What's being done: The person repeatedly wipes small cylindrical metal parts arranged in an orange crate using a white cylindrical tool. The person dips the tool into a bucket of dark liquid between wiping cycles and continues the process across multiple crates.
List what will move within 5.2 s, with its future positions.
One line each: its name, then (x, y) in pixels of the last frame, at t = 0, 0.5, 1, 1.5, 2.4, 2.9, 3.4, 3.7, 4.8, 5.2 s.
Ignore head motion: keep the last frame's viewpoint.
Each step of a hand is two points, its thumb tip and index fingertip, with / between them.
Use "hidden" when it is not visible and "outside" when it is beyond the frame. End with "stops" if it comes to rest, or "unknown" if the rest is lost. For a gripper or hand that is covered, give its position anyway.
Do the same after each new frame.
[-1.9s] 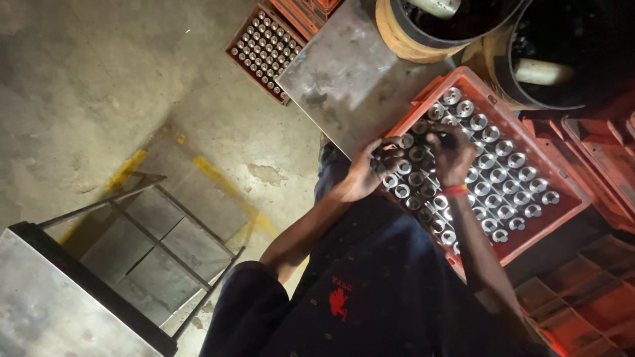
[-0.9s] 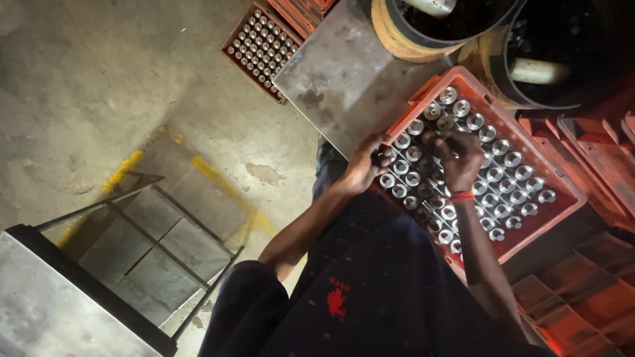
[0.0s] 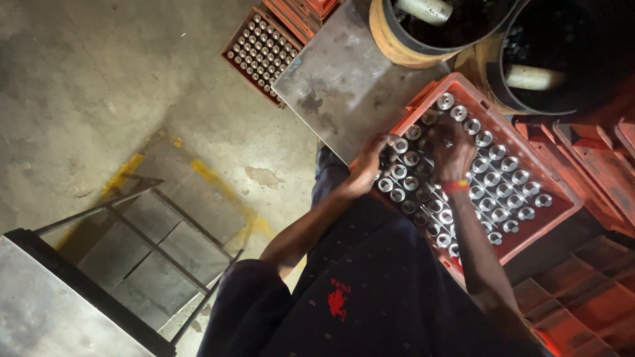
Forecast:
orange crate of metal parts: (467, 178) (467, 178) (467, 178) (467, 178) (467, 178) (465, 186) (465, 195) (459, 190) (463, 203) (466, 201)
white cylindrical tool: (534, 78) (534, 78) (534, 78) (534, 78) (534, 78) (534, 78) (534, 78) (527, 79) (498, 290) (520, 299)
left hand: (387, 137)/(396, 142) (399, 144)/(407, 134) (391, 137)/(395, 145) (399, 145)/(402, 147) (392, 139)/(398, 141) (389, 133)/(384, 127) (416, 139)/(400, 123) (413, 138)/(394, 131) (408, 129)/(392, 121) (403, 129)/(389, 123)
right hand: (429, 133)/(434, 125) (422, 141)/(423, 134) (440, 130)/(440, 123) (438, 129)/(444, 122) (448, 133)/(452, 126) (456, 121)/(455, 115) (542, 89)/(552, 66) (518, 81)/(535, 57) (522, 292)/(524, 269) (528, 304)/(530, 272)

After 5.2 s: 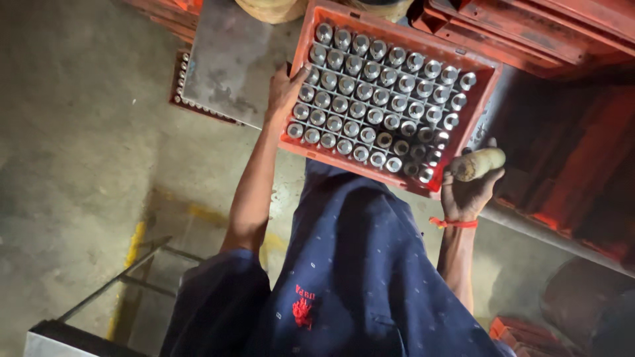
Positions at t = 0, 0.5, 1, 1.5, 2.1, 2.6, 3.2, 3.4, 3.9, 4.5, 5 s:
white cylindrical tool: (477, 164) (470, 157) (451, 166) (443, 175) (446, 159) (466, 140) (463, 112) (495, 112) (490, 85) (521, 63) (456, 54)
right hand: (500, 171)/(495, 142) (484, 172)/(501, 144) (444, 167)/(488, 151) (423, 181)/(437, 169) (437, 166)/(456, 149) (441, 148)/(470, 129) (459, 115)/(488, 95) (473, 112)/(503, 95) (481, 86)/(518, 64) (502, 65)/(554, 40) (456, 50)/(496, 17)

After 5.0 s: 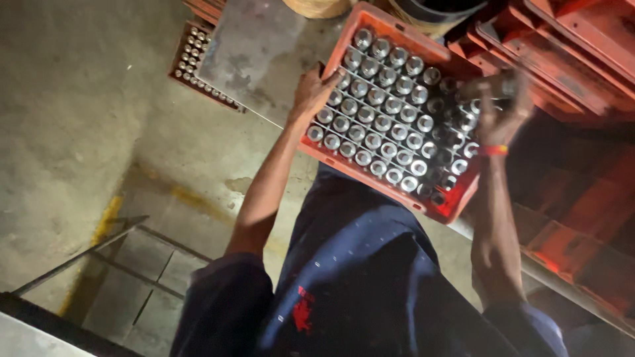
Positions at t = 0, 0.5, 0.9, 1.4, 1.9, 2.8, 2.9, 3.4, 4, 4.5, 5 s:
white cylindrical tool: (488, 89) (453, 102) (488, 118) (468, 136) (447, 158) (436, 181) (431, 189) (428, 155) (387, 155) (440, 116) (447, 95)
left hand: (343, 71)/(328, 75) (346, 70)/(331, 73) (345, 70)/(329, 73) (346, 69)/(331, 73) (345, 69)/(331, 68) (348, 68)/(330, 70) (348, 68)/(331, 70) (352, 68)/(337, 66) stops
right hand: (486, 84)/(532, 60) (451, 102)/(481, 78) (467, 117)/(505, 101) (459, 134)/(496, 121) (447, 158)/(482, 144) (420, 187)/(440, 174) (424, 190)/(445, 178) (405, 160)/(424, 147) (386, 154)/(401, 136) (419, 120)/(450, 101) (436, 101)/(468, 80)

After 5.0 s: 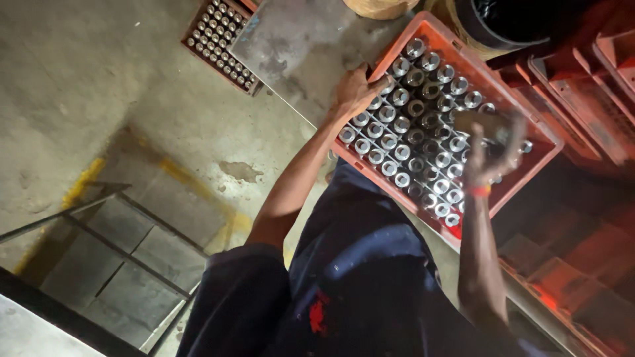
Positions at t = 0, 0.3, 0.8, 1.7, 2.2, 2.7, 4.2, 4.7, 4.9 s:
white cylindrical tool: (483, 125) (493, 123) (495, 111) (472, 59) (427, 72) (421, 102) (377, 142) (364, 156) (396, 168)
left hand: (390, 80)/(373, 76) (391, 79)/(373, 73) (392, 79)/(372, 76) (391, 80)/(375, 76) (389, 81)/(370, 79) (382, 82)/(366, 86) (384, 68)/(372, 74) stops
right hand: (470, 128)/(510, 114) (477, 126)/(516, 110) (492, 105)/(537, 90) (464, 60)/(497, 36) (427, 77)/(460, 53) (414, 104)/(450, 88) (380, 145)/(399, 128) (364, 159)/(379, 147) (381, 168)/(398, 156)

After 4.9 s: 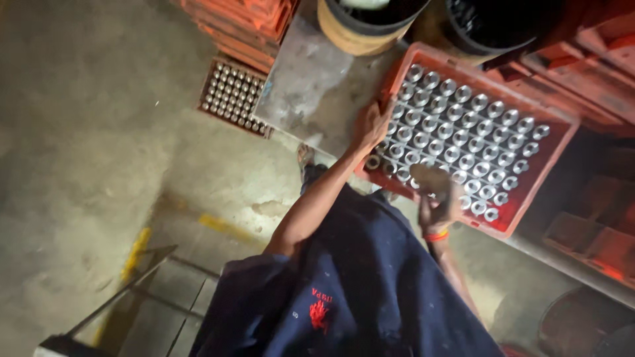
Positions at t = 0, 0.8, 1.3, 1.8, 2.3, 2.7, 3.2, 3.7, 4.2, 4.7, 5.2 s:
orange crate of metal parts: (463, 137) (434, 147) (439, 147) (439, 147) (439, 147) (439, 147) (439, 147) (439, 147) (449, 147) (465, 144) (454, 134)
white cylindrical tool: (433, 180) (397, 154) (419, 173) (422, 174) (422, 172) (427, 174) (434, 174) (428, 173) (418, 165) (401, 140) (392, 152)
left hand: (396, 94)/(385, 105) (367, 90)/(361, 99) (368, 91)/(362, 102) (367, 91)/(361, 100) (365, 90)/(359, 98) (450, 86)/(505, 112) (387, 108)/(395, 100) (351, 130)/(345, 120) (356, 128)/(351, 122) (357, 129)/(360, 129) (356, 131)/(359, 135)
right hand: (418, 184)/(432, 170) (385, 153)/(409, 135) (422, 170)/(446, 162) (424, 168)/(449, 160) (424, 165)/(447, 157) (438, 163)/(460, 158) (437, 168)/(461, 164) (432, 167)/(457, 161) (422, 159)/(444, 152) (389, 145)/(403, 128) (381, 157)/(390, 144)

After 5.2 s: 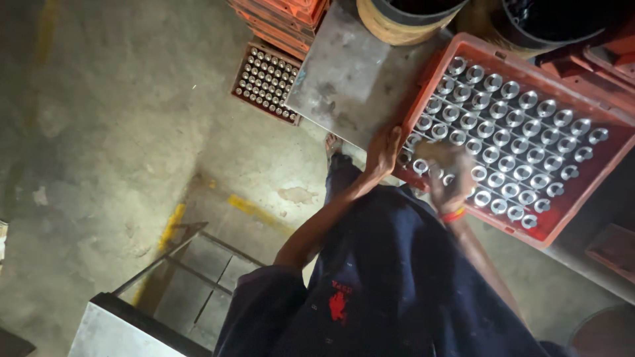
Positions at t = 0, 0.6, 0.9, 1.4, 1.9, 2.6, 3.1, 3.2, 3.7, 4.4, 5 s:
orange crate of metal parts: (511, 139) (507, 136) (505, 135) (507, 133) (507, 133) (511, 134) (516, 136) (523, 141) (532, 154) (514, 149) (476, 146)
white cylindrical tool: (438, 155) (475, 101) (505, 74) (522, 43) (481, 79) (535, 81) (507, 165) (496, 166) (446, 184) (522, 1) (482, 6)
left hand: (398, 128)/(400, 132) (399, 128)/(399, 135) (401, 128)/(400, 129) (404, 129)/(402, 133) (402, 127)/(400, 132) (402, 126)/(400, 133) (400, 129)/(397, 119) (403, 128)/(396, 114) (494, 171)/(491, 180) outside (388, 117)/(378, 112)
right hand: (424, 158)/(436, 146) (458, 105)/(474, 90) (482, 80)/(523, 55) (489, 43)/(526, 12) (472, 82)/(494, 57) (524, 72)/(570, 47) (498, 170)/(529, 151) (501, 169)/(533, 149) (565, 183)/(578, 166) (543, 191)/(555, 183) (547, 170)/(541, 184)

